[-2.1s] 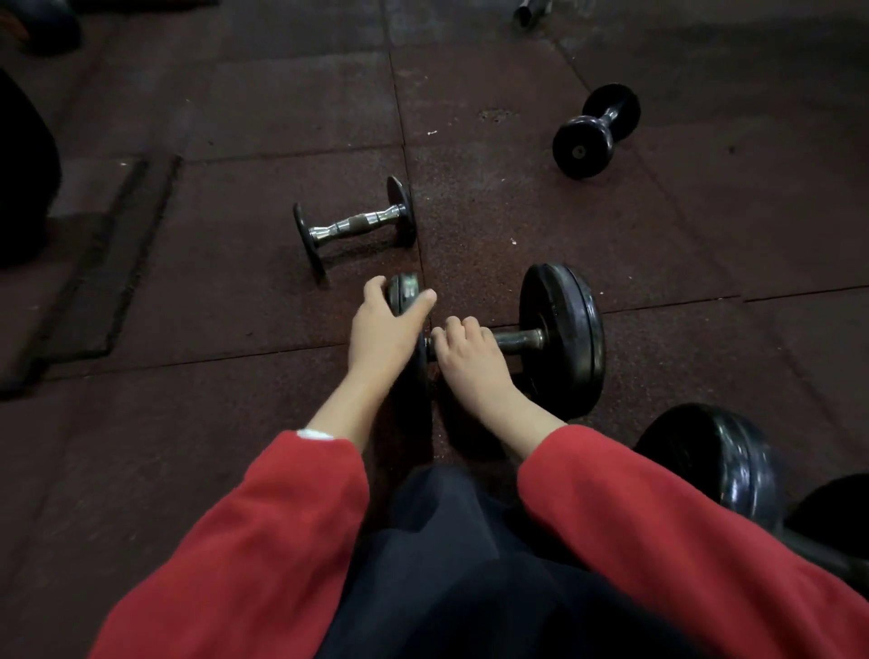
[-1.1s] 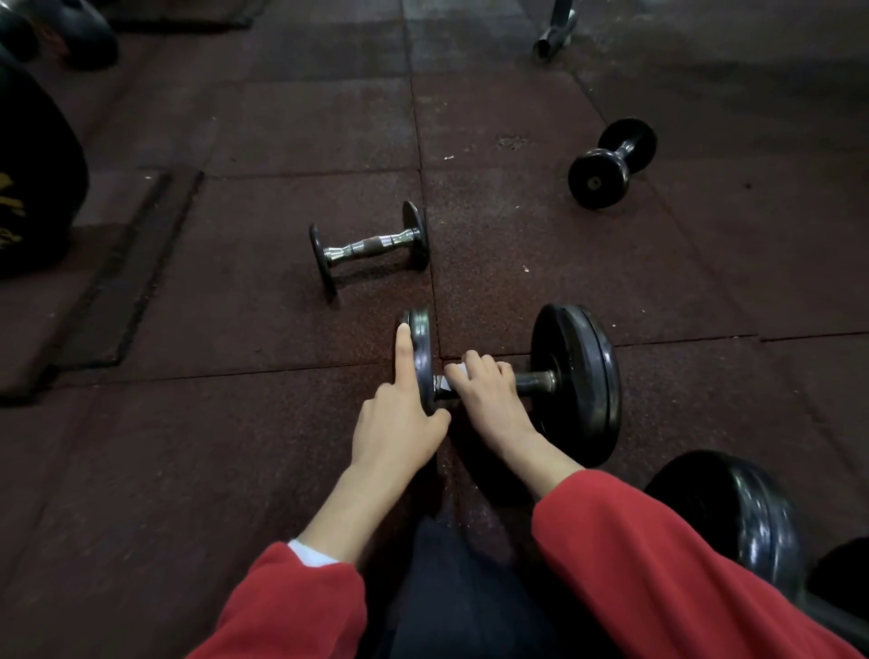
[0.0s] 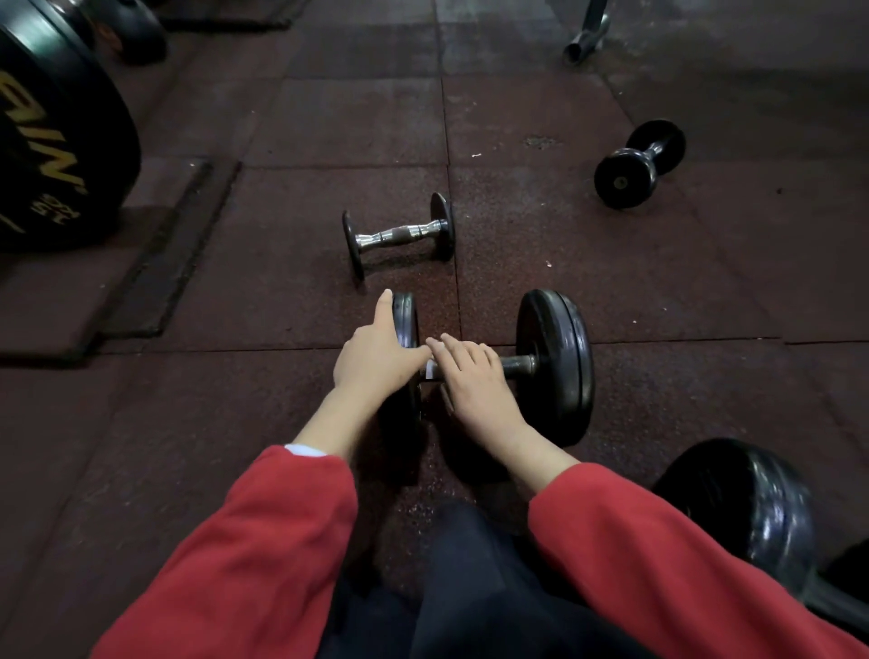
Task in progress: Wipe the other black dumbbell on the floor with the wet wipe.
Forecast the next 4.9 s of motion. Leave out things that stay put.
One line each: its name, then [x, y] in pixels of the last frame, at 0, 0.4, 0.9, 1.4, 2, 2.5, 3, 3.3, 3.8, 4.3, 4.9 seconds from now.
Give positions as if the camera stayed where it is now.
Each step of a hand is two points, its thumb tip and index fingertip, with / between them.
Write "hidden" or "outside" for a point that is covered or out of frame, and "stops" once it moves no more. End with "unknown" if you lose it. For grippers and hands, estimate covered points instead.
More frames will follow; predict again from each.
large black dumbbell: [482, 367] [477, 347] stops
white wet wipe: [430, 368] [442, 342] [423, 340] [442, 332] [433, 336] [426, 339] [422, 343] [428, 343] [439, 343] hidden hidden
left hand: [425, 342]/[385, 281] [398, 289]/[393, 293] [389, 300]/[379, 291] stops
right hand: [445, 384]/[437, 361] [462, 354]/[447, 344] [433, 345]/[421, 330] [450, 332]/[450, 329] [468, 349]/[452, 322] [439, 346]/[427, 336] [432, 352]/[419, 334] [432, 350]/[420, 340] [453, 350]/[444, 347] [493, 362]/[492, 386] [503, 357]/[501, 383]

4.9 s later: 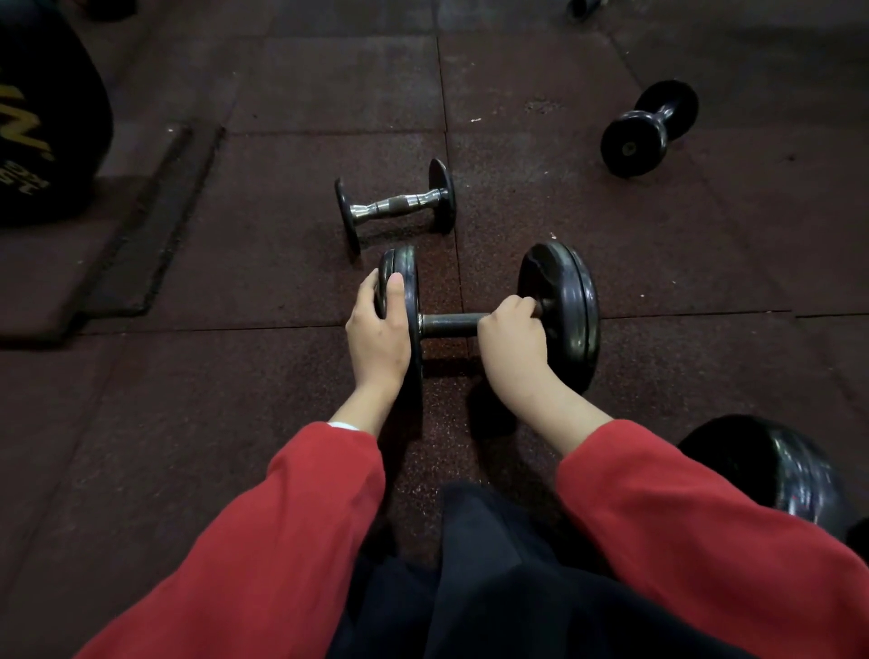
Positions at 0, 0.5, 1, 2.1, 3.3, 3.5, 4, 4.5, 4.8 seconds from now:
white wet wipe: hidden [434, 312] [429, 317] [431, 321] hidden hidden hidden [477, 304] [472, 302]
left hand: [392, 276]/[379, 267] [391, 281]/[379, 272] [394, 277]/[383, 270] [394, 280]/[384, 269] [395, 281]/[381, 270] [395, 282]/[383, 269] [395, 273]/[383, 266] [428, 297]/[381, 269] [429, 352]/[390, 289]
right hand: [512, 334]/[508, 361] [437, 326]/[426, 320] [429, 306]/[432, 299] [448, 345]/[435, 337] [498, 321]/[497, 337] [497, 331]/[498, 360] [499, 336]/[503, 359] [443, 331]/[441, 307] [463, 309]/[461, 319]

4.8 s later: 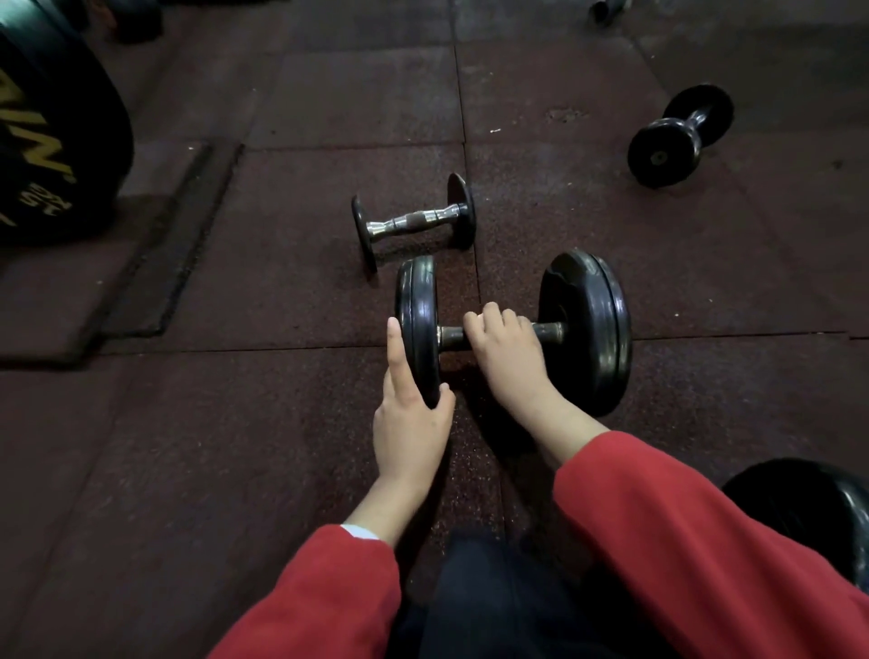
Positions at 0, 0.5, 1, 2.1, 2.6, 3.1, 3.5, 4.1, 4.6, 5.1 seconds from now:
large black dumbbell: [504, 336] [504, 340] [501, 368] [495, 336] stops
white wet wipe: [493, 325] [484, 321] [482, 344] [463, 329] [450, 331] [438, 332] [473, 329] [468, 329] [463, 330] hidden
left hand: [448, 382]/[407, 317] [444, 392]/[390, 320] [438, 415]/[375, 335] [399, 306]/[383, 276] [396, 298]/[385, 270] [400, 305]/[387, 274] stops
right hand: [485, 334]/[481, 343] [489, 333]/[480, 345] [487, 363]/[481, 374] [472, 336]/[471, 326] [442, 307]/[435, 309] [457, 348]/[447, 341] [486, 340]/[478, 343] [450, 315]/[440, 308] [487, 346]/[469, 335] [497, 345]/[489, 354]

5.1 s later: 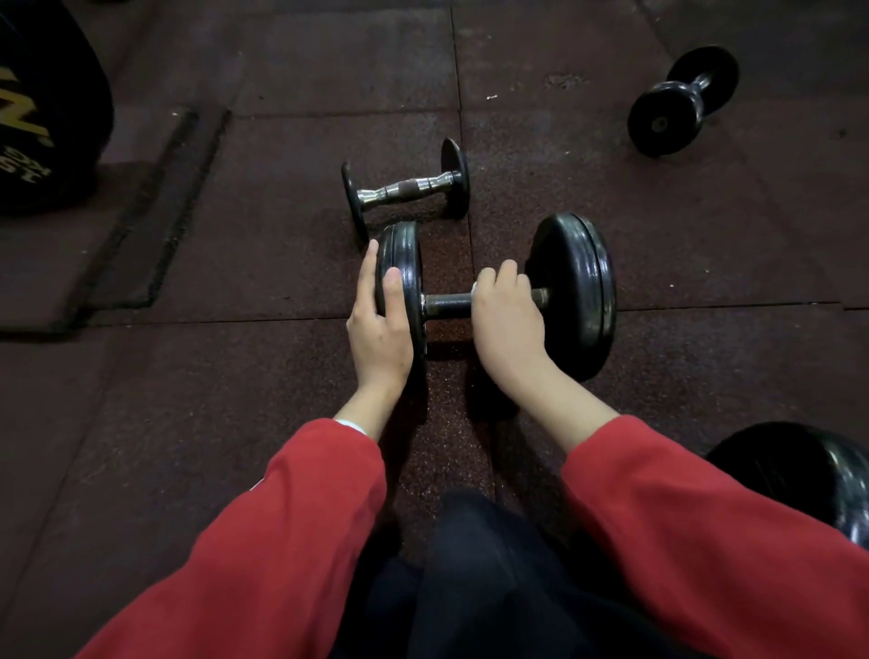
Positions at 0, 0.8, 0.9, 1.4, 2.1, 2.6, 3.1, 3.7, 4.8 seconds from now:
white wet wipe: hidden hidden hidden hidden [431, 292] [455, 317] [452, 307] [449, 294] hidden
right hand: [489, 312]/[480, 322] [519, 285]/[533, 280] [521, 282]/[533, 276] [431, 287]/[431, 291] [429, 282]/[433, 290] [466, 329]/[459, 318] [454, 312]/[450, 302] [453, 294]/[451, 282] [518, 282]/[519, 278]

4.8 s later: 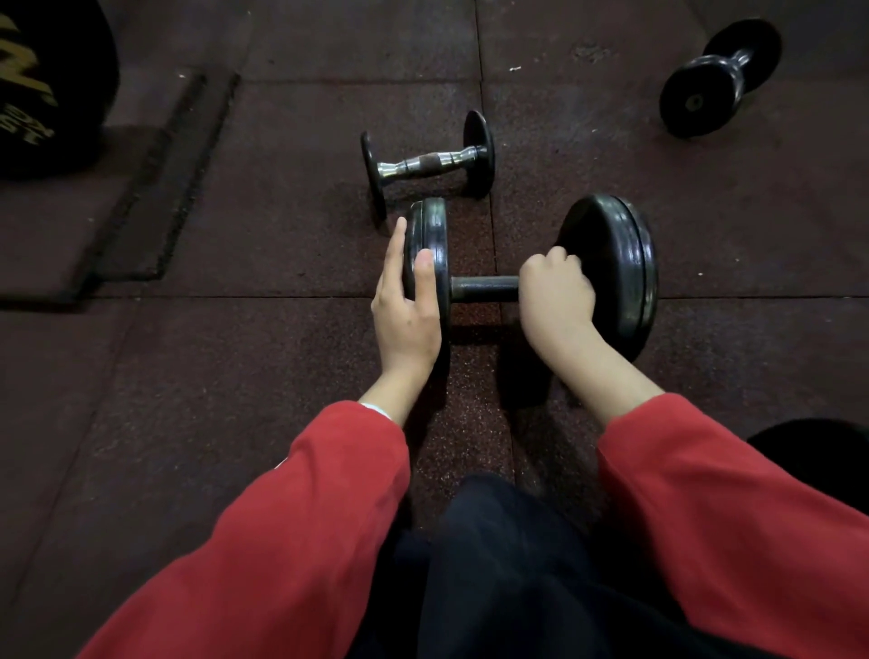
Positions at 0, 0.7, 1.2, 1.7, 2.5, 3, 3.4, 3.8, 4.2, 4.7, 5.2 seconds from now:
large black dumbbell: [516, 288] [516, 278] [518, 285] [518, 290] [517, 341] [510, 304] stops
white wet wipe: hidden [499, 255] [500, 267] [476, 270] [470, 318] [448, 295] [443, 292] [445, 300] [471, 297] [476, 299] [519, 282]
left hand: [420, 255]/[402, 222] [418, 230]/[402, 206] [460, 256]/[415, 211] [452, 313]/[410, 207] [445, 366]/[405, 252] [434, 254]/[408, 214] [399, 253]/[393, 220] [401, 254]/[394, 221] stops
right hand: [549, 265]/[548, 260] [470, 266]/[459, 256] [480, 287]/[466, 272] [482, 282]/[477, 291] [482, 345]/[475, 346] [471, 311]/[451, 268] [457, 298]/[455, 306] [455, 300]/[449, 296] [482, 315]/[469, 309] [501, 309]/[493, 309] [536, 317]/[534, 328]

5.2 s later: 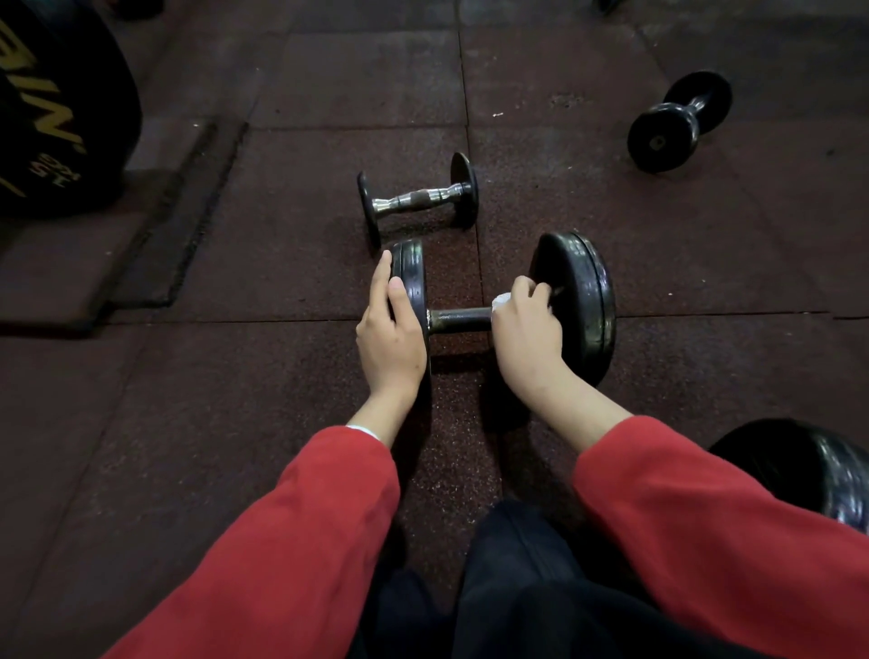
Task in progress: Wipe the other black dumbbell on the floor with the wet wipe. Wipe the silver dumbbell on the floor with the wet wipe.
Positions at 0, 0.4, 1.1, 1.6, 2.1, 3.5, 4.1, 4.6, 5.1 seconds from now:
large black dumbbell: [492, 318] [492, 317] [493, 315] [491, 315] [490, 314] [492, 314] [485, 297] stops
white wet wipe: [501, 302] [501, 301] [434, 307] [442, 315] [456, 326] hidden outside hidden hidden
left hand: [390, 281]/[384, 254] [391, 280]/[385, 253] [392, 281]/[386, 252] [391, 280]/[386, 251] [392, 278]/[386, 250] [405, 281]/[387, 252] outside unknown
right hand: [517, 333]/[517, 344] [517, 323]/[512, 324] [446, 307]/[431, 296] [455, 332]/[443, 324] [468, 340]/[462, 325] [519, 328]/[531, 328] outside unknown

